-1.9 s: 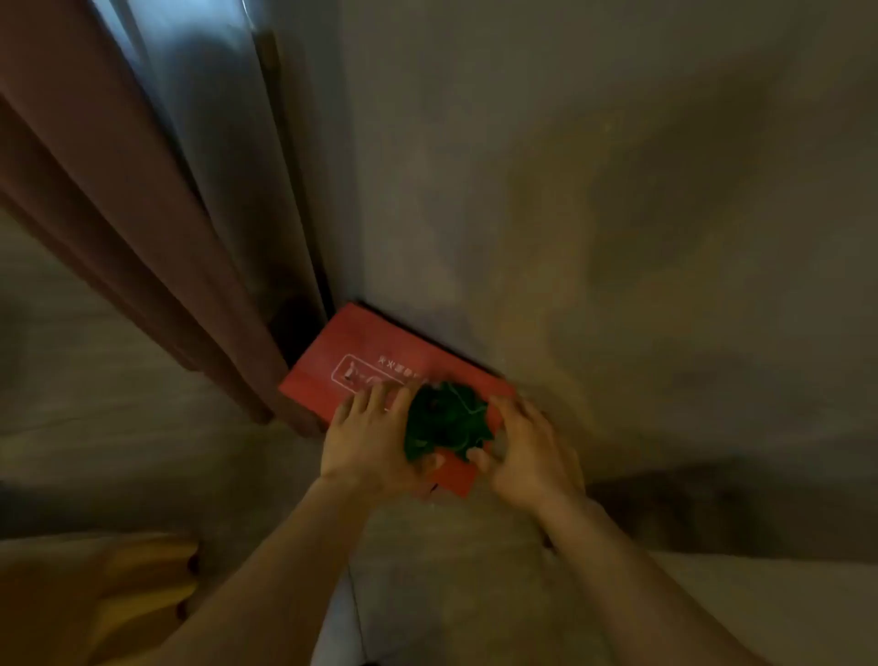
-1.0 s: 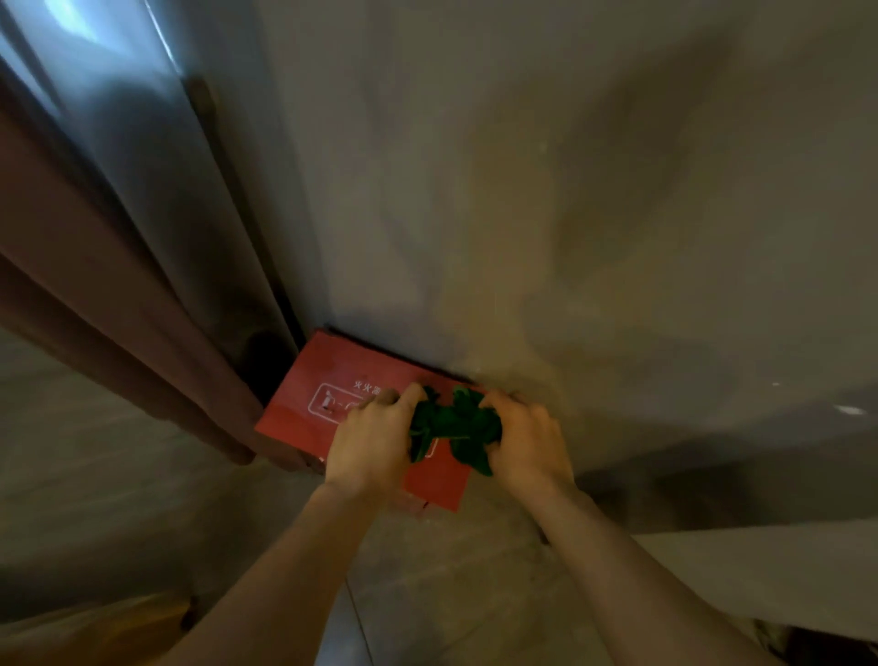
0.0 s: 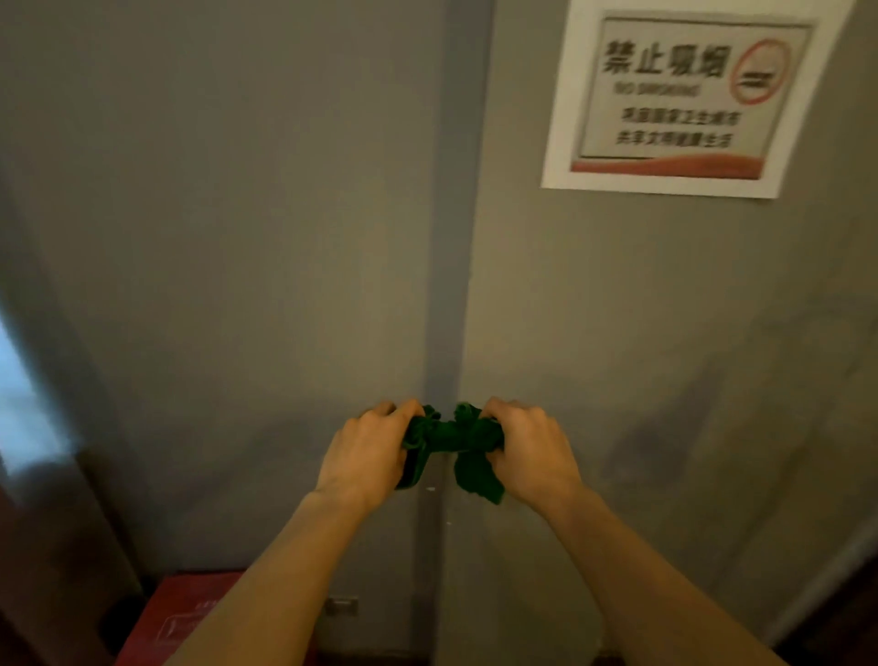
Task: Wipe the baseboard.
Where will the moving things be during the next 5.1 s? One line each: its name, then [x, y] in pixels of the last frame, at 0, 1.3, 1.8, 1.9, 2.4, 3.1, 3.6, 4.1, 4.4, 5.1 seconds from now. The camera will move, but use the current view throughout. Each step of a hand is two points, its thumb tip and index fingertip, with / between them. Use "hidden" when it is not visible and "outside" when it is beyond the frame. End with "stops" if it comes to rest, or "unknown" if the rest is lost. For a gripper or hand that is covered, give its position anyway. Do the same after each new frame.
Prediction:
green cloth: [453, 438] [542, 544] [553, 610] [550, 620] outside outside outside outside outside outside
left hand: [398, 443]/[417, 416] [492, 545]/[506, 524] [519, 615]/[529, 591] [517, 624]/[526, 601] outside outside outside outside stops
right hand: [498, 443]/[485, 426] [578, 553]/[570, 532] [580, 625]/[572, 598] [575, 634]/[568, 609] outside outside outside outside outside outside

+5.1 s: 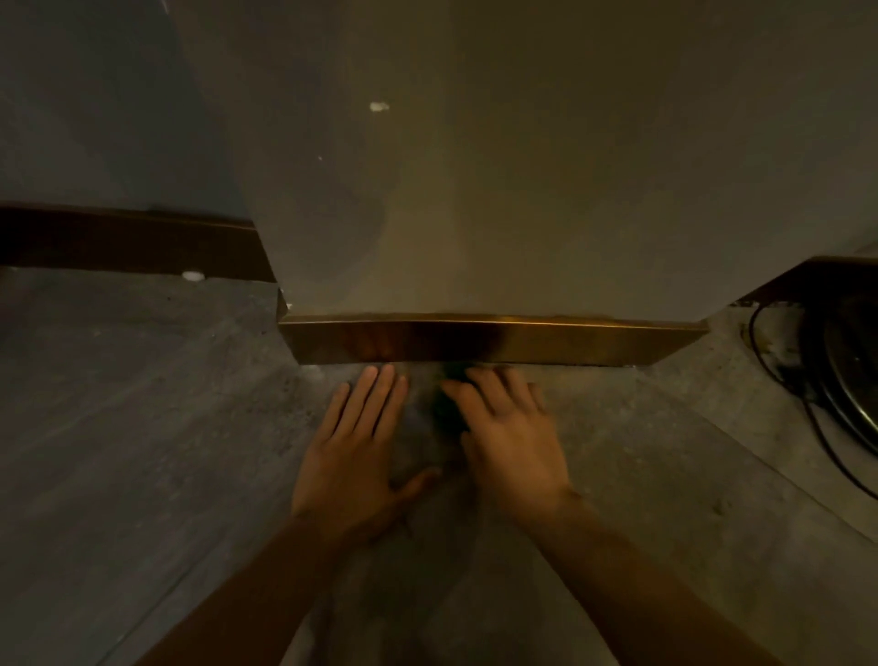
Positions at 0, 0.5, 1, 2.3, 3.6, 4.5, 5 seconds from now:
green cloth: [453, 400] [507, 392] [441, 394] [464, 382] [504, 370] [117, 334] [40, 323]
left hand: [442, 463]/[402, 377] [443, 465]/[402, 376] [439, 464]/[400, 380] [442, 467]/[402, 379] [456, 415]/[378, 270] [40, 338]/[81, 227] [0, 342]/[25, 262]
right hand: [469, 452]/[452, 386] [536, 424]/[511, 369] [463, 414]/[444, 371] [481, 414]/[467, 360] [502, 373]/[501, 304] [108, 379]/[118, 247] [62, 350]/[29, 272]

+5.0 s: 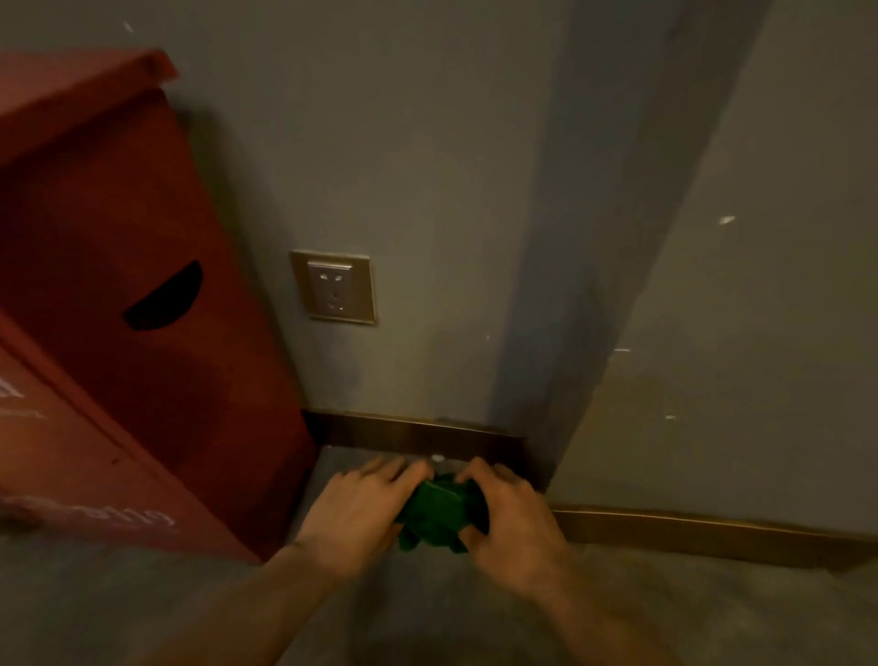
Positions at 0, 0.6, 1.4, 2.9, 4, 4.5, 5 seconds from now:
green cloth: [442, 511] [425, 498] [460, 490] [390, 472] [445, 481] [419, 479] [453, 480]
left hand: [408, 519]/[431, 471] [399, 502]/[417, 464] [442, 524]/[414, 459] [422, 535]/[404, 493] [444, 540]/[404, 478] [437, 540]/[395, 481] [443, 541]/[397, 480]
right hand: [457, 530]/[452, 483] [432, 513]/[433, 478] [449, 510]/[466, 472] [400, 487]/[389, 456] [466, 497]/[456, 462] [420, 505]/[415, 476] [458, 494]/[454, 467]

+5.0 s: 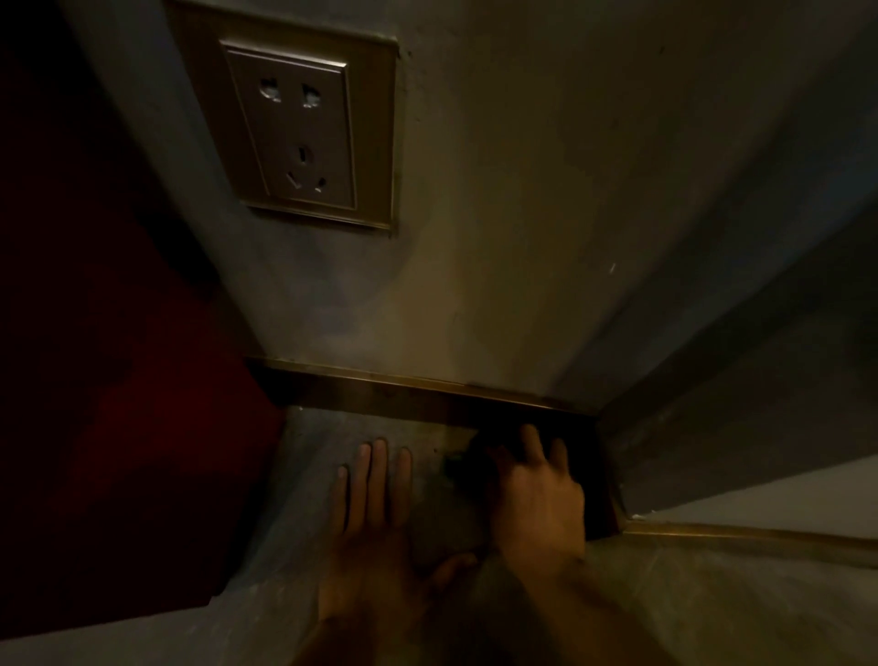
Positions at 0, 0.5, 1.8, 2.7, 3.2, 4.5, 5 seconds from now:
green cloth: [481, 463] [477, 461] [578, 525] outside outside outside outside
left hand: [470, 550]/[400, 459] [470, 545]/[400, 459] [523, 550]/[569, 486] outside outside outside outside
right hand: [490, 484]/[482, 444] [499, 477]/[483, 448] [554, 575]/[616, 487] outside outside outside outside

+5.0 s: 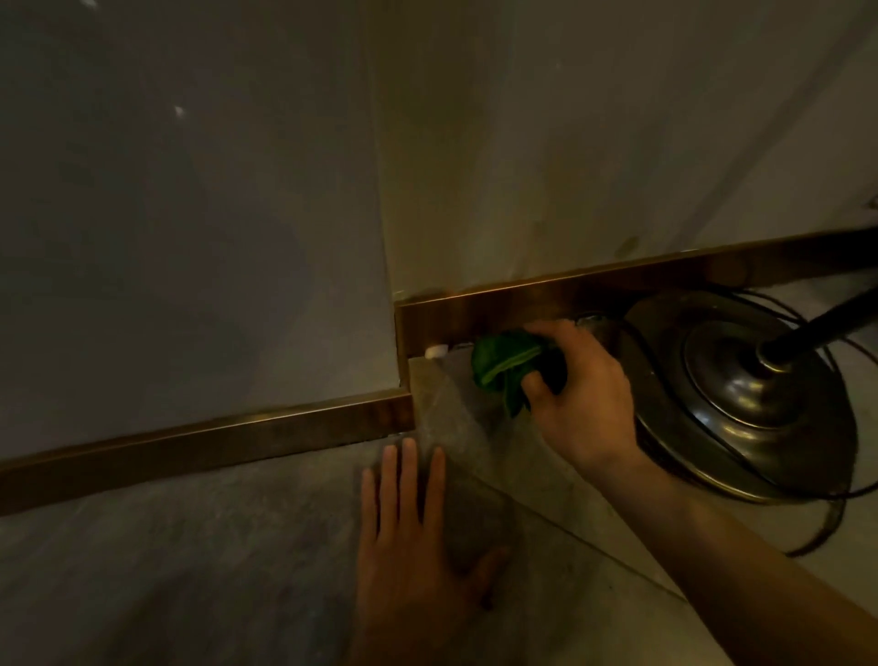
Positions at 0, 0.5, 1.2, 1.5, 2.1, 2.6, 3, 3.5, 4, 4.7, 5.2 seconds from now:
green cloth: [514, 367] [434, 358] [470, 361] [440, 352] [438, 353] [454, 353] [432, 360] [455, 359] [472, 358] [432, 364] [463, 352]
right hand: [529, 374]/[528, 325] [426, 382]/[420, 336] [476, 376]/[478, 340] [438, 382]/[427, 350] [441, 391]/[432, 351] [457, 380]/[453, 346] [432, 382]/[418, 347] [458, 375]/[451, 339] [481, 369]/[479, 337] [424, 392]/[432, 352] [462, 386]/[461, 341]

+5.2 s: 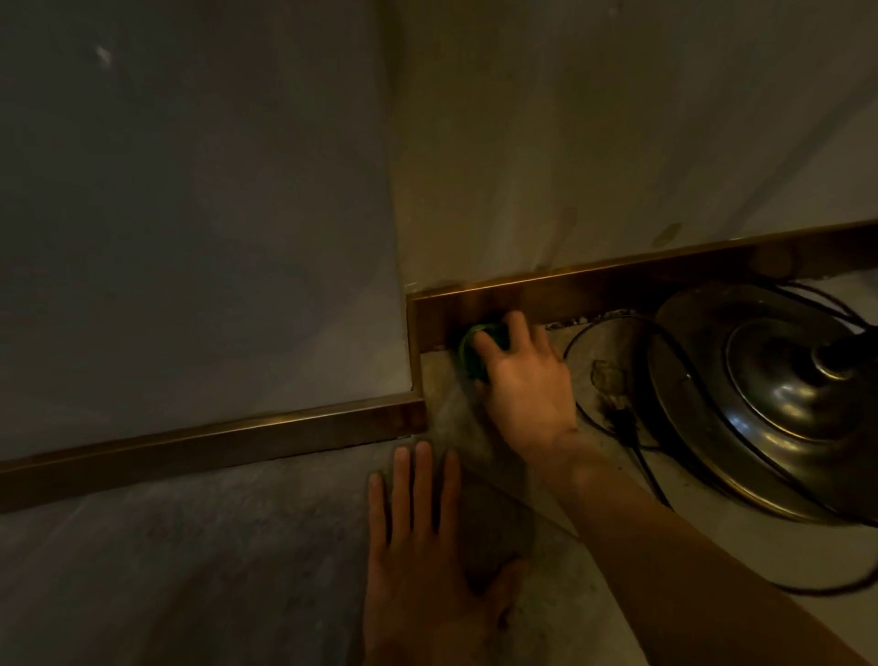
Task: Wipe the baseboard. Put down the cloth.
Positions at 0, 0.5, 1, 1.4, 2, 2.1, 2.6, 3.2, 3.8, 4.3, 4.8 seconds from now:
green cloth: [480, 349] [443, 354] [494, 338] [491, 347] [501, 408] [505, 420] [452, 548] [336, 556] hidden hidden hidden
left hand: [523, 558]/[449, 463] [520, 554]/[447, 465] [519, 557]/[448, 464] [521, 553]/[450, 464] [515, 559]/[452, 456] [512, 551]/[440, 439] [411, 554]/[414, 513] [238, 550]/[273, 474] unknown
right hand: [477, 385]/[477, 337] [456, 384]/[442, 339] [505, 370]/[498, 321] [508, 373]/[498, 328] [500, 431]/[507, 385] [503, 441]/[511, 401] [447, 589]/[483, 510] [413, 615]/[362, 478] unknown

